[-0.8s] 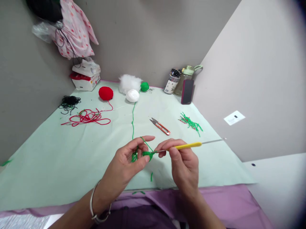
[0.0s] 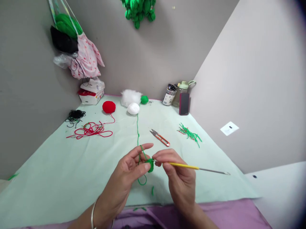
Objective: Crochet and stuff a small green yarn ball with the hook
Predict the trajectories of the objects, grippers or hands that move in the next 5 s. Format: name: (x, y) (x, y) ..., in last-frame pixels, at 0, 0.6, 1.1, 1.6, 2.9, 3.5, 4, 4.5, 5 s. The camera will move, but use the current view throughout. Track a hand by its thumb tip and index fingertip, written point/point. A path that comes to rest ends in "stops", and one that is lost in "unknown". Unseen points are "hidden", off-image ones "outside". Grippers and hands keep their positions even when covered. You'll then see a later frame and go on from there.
yellow-handled crochet hook: (184, 166) (179, 171) (173, 151) (140, 133) (133, 134) (140, 136) (140, 135) (139, 134) (142, 135)
small green crocheted piece: (150, 165) (148, 163) (148, 162) (124, 131) (120, 134) (127, 138) stops
left hand: (152, 161)/(152, 145) (152, 161)/(149, 143) (152, 159)/(153, 148) (129, 124)/(131, 123) (123, 127)/(123, 129) (130, 132)/(130, 133) (126, 128)/(129, 127) (126, 129)/(128, 130) (129, 132)/(129, 133)
right hand: (165, 162)/(157, 163) (156, 161)/(149, 161) (159, 150)/(153, 154) (130, 192)/(130, 186) (157, 134)/(154, 133) (157, 136)/(153, 135) (156, 134)/(153, 135) (156, 134)/(153, 135) (151, 137)/(148, 131)

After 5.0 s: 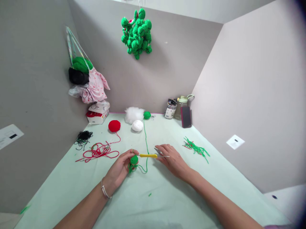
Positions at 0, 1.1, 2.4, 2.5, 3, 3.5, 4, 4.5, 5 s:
yellow-handled crochet hook: (149, 156) (175, 178) (180, 188) (176, 195) (174, 187) (180, 177) (185, 192) (174, 205) (173, 173)
small green crocheted piece: (134, 160) (150, 189) (148, 191) (148, 189) (150, 191) (146, 190) (146, 187) (147, 191) (147, 190)
left hand: (136, 153)/(136, 154) (151, 191)/(147, 163) (148, 184)/(147, 167) (151, 186)/(149, 169) (151, 186)/(150, 167) (149, 186)/(147, 167) (147, 182)/(148, 166) (148, 181)/(151, 170) (149, 187)/(149, 171)
right hand: (158, 156)/(153, 149) (162, 178)/(155, 180) (164, 185)/(155, 190) (157, 188)/(148, 188) (159, 185)/(152, 188) (167, 177)/(157, 183) (168, 187)/(158, 188) (159, 190)/(150, 187) (164, 175)/(156, 179)

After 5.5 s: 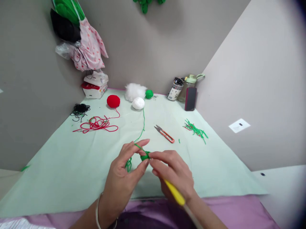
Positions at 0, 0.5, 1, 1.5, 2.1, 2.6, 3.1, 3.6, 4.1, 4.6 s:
yellow-handled crochet hook: (174, 190) (177, 164) (179, 153) (179, 145) (162, 190) (182, 166) (184, 150) (192, 137) (190, 139) (183, 143)
small green crocheted piece: (145, 156) (149, 158) (148, 160) (148, 159) (149, 157) (151, 159) (146, 158) (195, 164) (184, 162) (169, 162)
left hand: (149, 157)/(148, 143) (153, 156)/(151, 142) (152, 154)/(151, 142) (149, 158)/(151, 146) (152, 157)/(149, 139) (154, 156)/(153, 143) (151, 153)/(151, 143) (121, 132)/(116, 145) (120, 122)/(119, 131) (82, 110)/(115, 125)
right hand: (155, 166)/(145, 165) (158, 156)/(150, 155) (163, 153)/(156, 155) (169, 146)/(160, 150) (155, 167)/(143, 164) (162, 156)/(152, 155) (170, 152)/(161, 154) (192, 140)/(189, 152) (186, 142)/(180, 150) (178, 143)/(172, 150)

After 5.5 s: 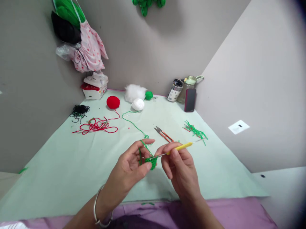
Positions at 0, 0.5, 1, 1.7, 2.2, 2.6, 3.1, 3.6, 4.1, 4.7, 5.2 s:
yellow-handled crochet hook: (181, 147) (186, 173) (191, 154) (180, 158) (183, 150) (192, 161) (178, 188) (166, 185) (180, 153) (187, 159) (164, 193)
small green crocheted piece: (152, 163) (146, 157) (149, 160) (150, 160) (146, 159) (145, 159) (149, 162) (146, 155) (151, 161) (145, 159) (148, 159)
left hand: (153, 161)/(152, 141) (149, 157)/(149, 140) (152, 154)/(151, 138) (153, 155)/(153, 141) (149, 156)/(150, 142) (147, 159)/(149, 144) (151, 155)/(151, 140) (151, 153)/(147, 137) (151, 158)/(153, 143) (147, 158)/(149, 144) (153, 159)/(149, 138)
right hand: (171, 147)/(164, 153) (165, 163)/(155, 161) (174, 154)/(164, 155) (163, 155)/(156, 156) (171, 151)/(161, 153) (173, 160)/(163, 159) (163, 166)/(151, 162) (154, 163)/(146, 158) (165, 152)/(157, 153) (169, 158)/(160, 156) (155, 167)/(145, 166)

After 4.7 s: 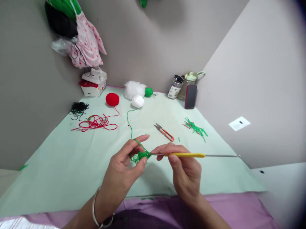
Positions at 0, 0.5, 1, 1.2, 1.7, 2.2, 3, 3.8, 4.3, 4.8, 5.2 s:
yellow-handled crochet hook: (187, 155) (164, 189) (178, 169) (185, 165) (179, 143) (162, 188) (190, 152) (180, 174) (180, 157) (184, 148) (180, 144)
small green crocheted piece: (144, 156) (147, 156) (147, 153) (144, 154) (147, 157) (147, 154) (143, 153) (144, 155) (150, 158) (148, 157) (148, 158)
left hand: (147, 155)/(148, 141) (152, 155)/(148, 135) (153, 152)/(148, 134) (147, 148)/(151, 139) (149, 152)/(150, 139) (151, 154)/(148, 135) (146, 147)/(149, 138) (148, 153)/(145, 135) (154, 155)/(152, 139) (150, 151)/(149, 137) (152, 155)/(150, 136)
right hand: (169, 154)/(160, 153) (154, 164)/(144, 163) (157, 157)/(148, 153) (165, 157)/(156, 153) (168, 144)/(160, 147) (155, 163)/(143, 161) (169, 150)/(163, 149) (159, 160)/(149, 158) (163, 153)/(154, 153) (171, 148)/(162, 149) (167, 146)/(157, 150)

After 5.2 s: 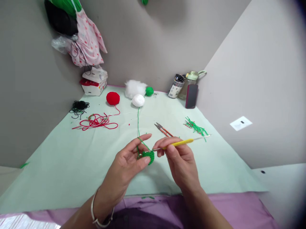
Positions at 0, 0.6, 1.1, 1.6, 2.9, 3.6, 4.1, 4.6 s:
yellow-handled crochet hook: (181, 143) (186, 154) (188, 151) (194, 150) (187, 155) (179, 150) (183, 146) (168, 187)
small green crocheted piece: (149, 157) (144, 155) (146, 156) (143, 152) (151, 159) (152, 159) (147, 156) (149, 158)
left hand: (152, 154)/(150, 135) (150, 153)/(148, 137) (149, 149)/(147, 133) (147, 146)/(150, 138) (151, 153)/(150, 136) (153, 155)/(154, 139) (149, 153)/(149, 138) (151, 151)/(149, 133)
right hand: (168, 145)/(158, 148) (167, 152)/(157, 153) (170, 152)/(161, 152) (172, 148)/(166, 147) (170, 153)/(159, 154) (163, 149)/(156, 149) (172, 147)/(161, 149) (158, 162)/(147, 159)

